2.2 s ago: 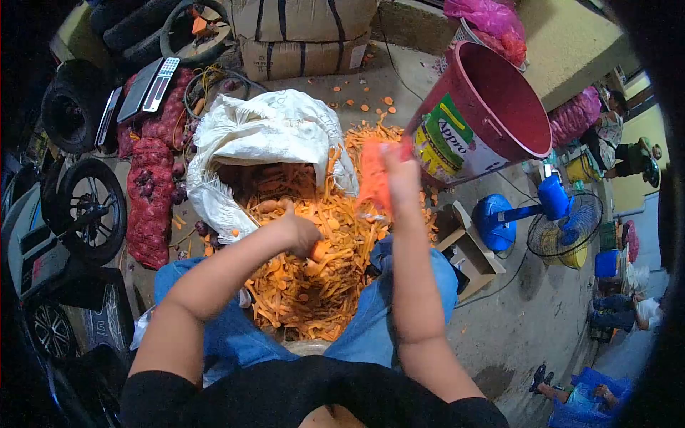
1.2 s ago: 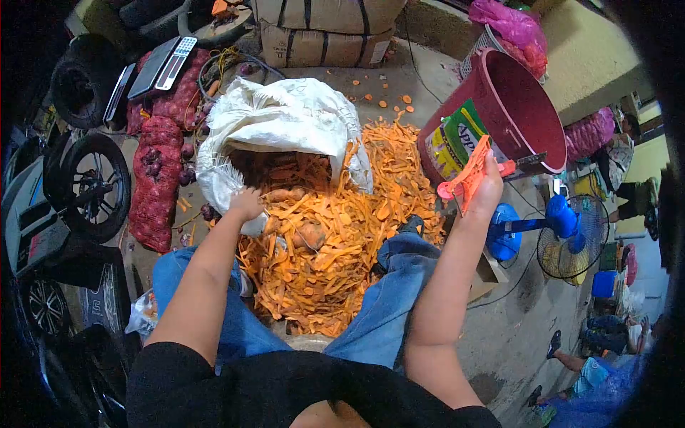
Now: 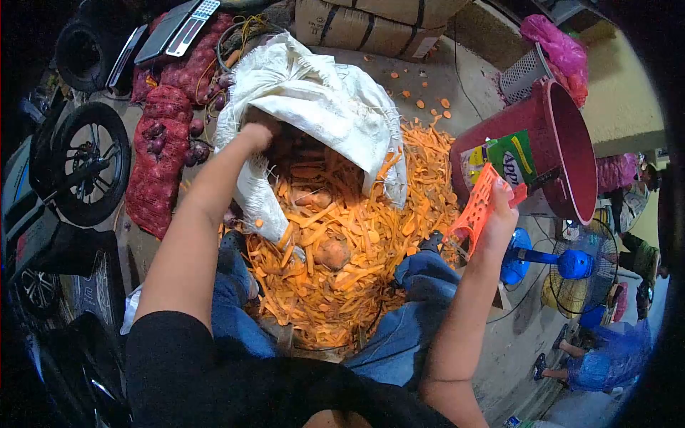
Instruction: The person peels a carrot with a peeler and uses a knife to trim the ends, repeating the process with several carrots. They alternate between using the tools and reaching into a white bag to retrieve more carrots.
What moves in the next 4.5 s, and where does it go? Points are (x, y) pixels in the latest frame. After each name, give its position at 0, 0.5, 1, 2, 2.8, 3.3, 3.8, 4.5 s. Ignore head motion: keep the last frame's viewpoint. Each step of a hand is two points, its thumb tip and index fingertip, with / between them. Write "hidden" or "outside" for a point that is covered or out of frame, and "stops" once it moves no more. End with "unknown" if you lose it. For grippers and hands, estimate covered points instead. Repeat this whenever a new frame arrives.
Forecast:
orange plastic peeler: (477, 205) (468, 203) (458, 202) (432, 234) (368, 246) (359, 244) (352, 249) (353, 251)
red-handled knife: (526, 189) (515, 185) (506, 181) (487, 186) (376, 207) (369, 204) stops
thick carrot: hidden hidden hidden (352, 274) (334, 208) (343, 191) stops
left hand: (265, 139)/(270, 130) (263, 144)/(267, 130) (289, 149)/(282, 134) (360, 316)/(368, 251) (324, 190)/(345, 181) (352, 221)/(339, 180) (352, 215)/(332, 174) (356, 221)/(331, 176)
right hand: (499, 180)/(492, 182) (490, 176)/(484, 177) (482, 174)/(475, 176) (462, 191)/(444, 195) (366, 216)/(367, 213) (363, 223)/(360, 212) (354, 224)/(348, 217) (357, 223)/(351, 214)

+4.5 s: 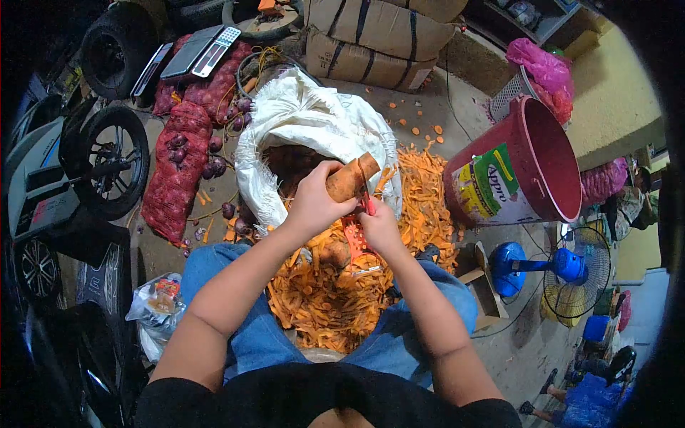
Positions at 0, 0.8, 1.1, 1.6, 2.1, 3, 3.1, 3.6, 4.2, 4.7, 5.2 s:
orange plastic peeler: (354, 235) (357, 226) (400, 182) (385, 192) (376, 192) (370, 196) (383, 188) (423, 177) (435, 174) (397, 181) (385, 189)
red-handled knife: (366, 198) (369, 186) (437, 167) (420, 173) (412, 170) (410, 174) (420, 173) (469, 169) (473, 169) (440, 169) (425, 173)
thick carrot: (350, 179) (336, 199) (341, 206) (369, 228) (364, 230) (362, 227) (366, 227) (362, 227) (370, 237) (364, 230) (364, 229)
left hand: (357, 199)/(339, 167) (338, 195)/(353, 190) (336, 179)/(356, 194) (366, 199)/(383, 215) (362, 201)/(377, 216) (359, 191)/(376, 200) (363, 197)/(380, 209) (365, 195)/(381, 216) (372, 205)/(387, 225) (370, 199)/(384, 216) (365, 193)/(382, 210)
right hand: (358, 212)/(353, 206) (355, 189)/(351, 198) (420, 158)/(409, 170) (407, 167)/(404, 177) (401, 164)/(395, 173) (397, 169)/(394, 174) (407, 164)/(403, 169) (447, 159)/(435, 165) (454, 157)/(448, 163) (424, 160)/(416, 165) (411, 164)/(404, 170)

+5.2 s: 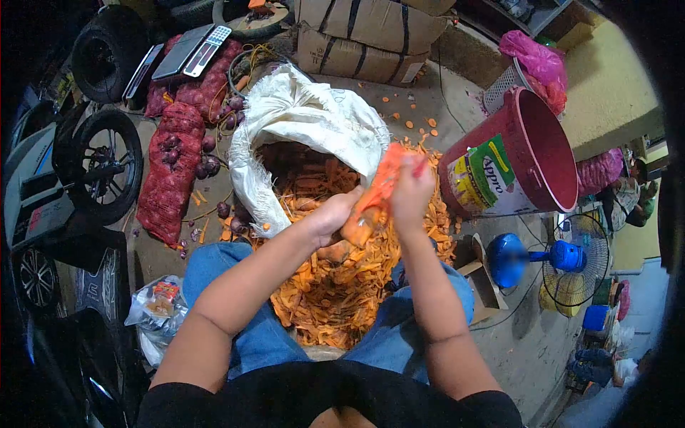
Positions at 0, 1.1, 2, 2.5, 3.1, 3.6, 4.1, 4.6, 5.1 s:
orange plastic peeler: (382, 182) (398, 171) (357, 190) (363, 187) (376, 181) (399, 169) (393, 172) stops
red-handled knife: (422, 165) (439, 161) (395, 164) (408, 164) (417, 163) (439, 159) (432, 159) stops
thick carrot: (362, 224) (349, 196) (352, 219) (352, 219) (357, 223) (362, 226) (358, 223) stops
left hand: (362, 187)/(379, 204) (344, 168)/(361, 182) (344, 180)/(365, 192) (346, 179)/(368, 193) (354, 185)/(373, 199) (365, 193)/(378, 211) (361, 190)/(376, 209) (362, 190)/(377, 208) (356, 187)/(373, 204)
right hand: (408, 157)/(400, 163) (422, 151)/(410, 157) (383, 159)/(381, 168) (391, 157)/(386, 166) (403, 155)/(397, 158) (423, 147)/(418, 152) (419, 150)/(411, 153) stops

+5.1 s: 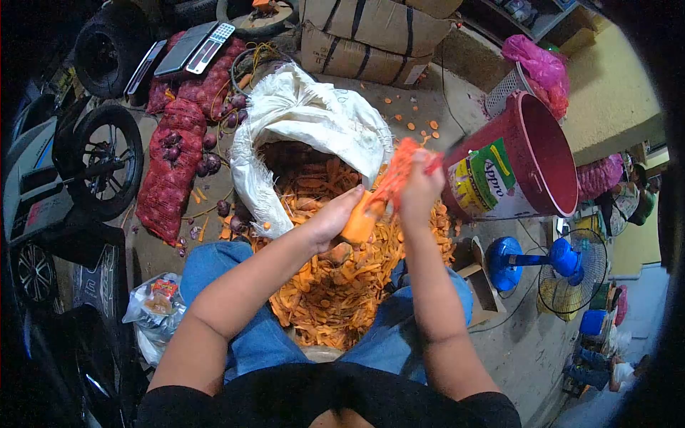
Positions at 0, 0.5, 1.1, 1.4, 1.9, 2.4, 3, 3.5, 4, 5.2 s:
orange plastic peeler: (396, 173) (386, 195) (372, 221) (353, 246) (357, 214) (370, 225) (368, 227) (442, 213) (503, 200) (506, 186)
red-handled knife: (437, 163) (399, 168) (375, 187) (375, 179) (376, 165) (364, 194) (367, 200) (461, 201) (536, 203) (524, 196)
thick carrot: (361, 218) (340, 177) (348, 195) (357, 215) (338, 188) (349, 181) (348, 193) (364, 234) (340, 240) hidden
left hand: (360, 188)/(377, 205) (351, 198)/(338, 168) (352, 218)/(351, 190) (362, 238)/(374, 204) (341, 209)/(333, 180) (351, 207)/(346, 181) (346, 217)/(346, 190) (356, 256)/(372, 221) (332, 251)/(331, 234) (269, 217)/(263, 215)
right hand: (422, 151)/(415, 154) (392, 174)/(396, 170) (373, 195)/(371, 190) (328, 204)/(330, 195) (358, 175)/(353, 182) (376, 203)/(380, 198) (372, 204)/(374, 198) (360, 211)/(365, 212) (523, 188)/(515, 182) (518, 178)/(510, 173)

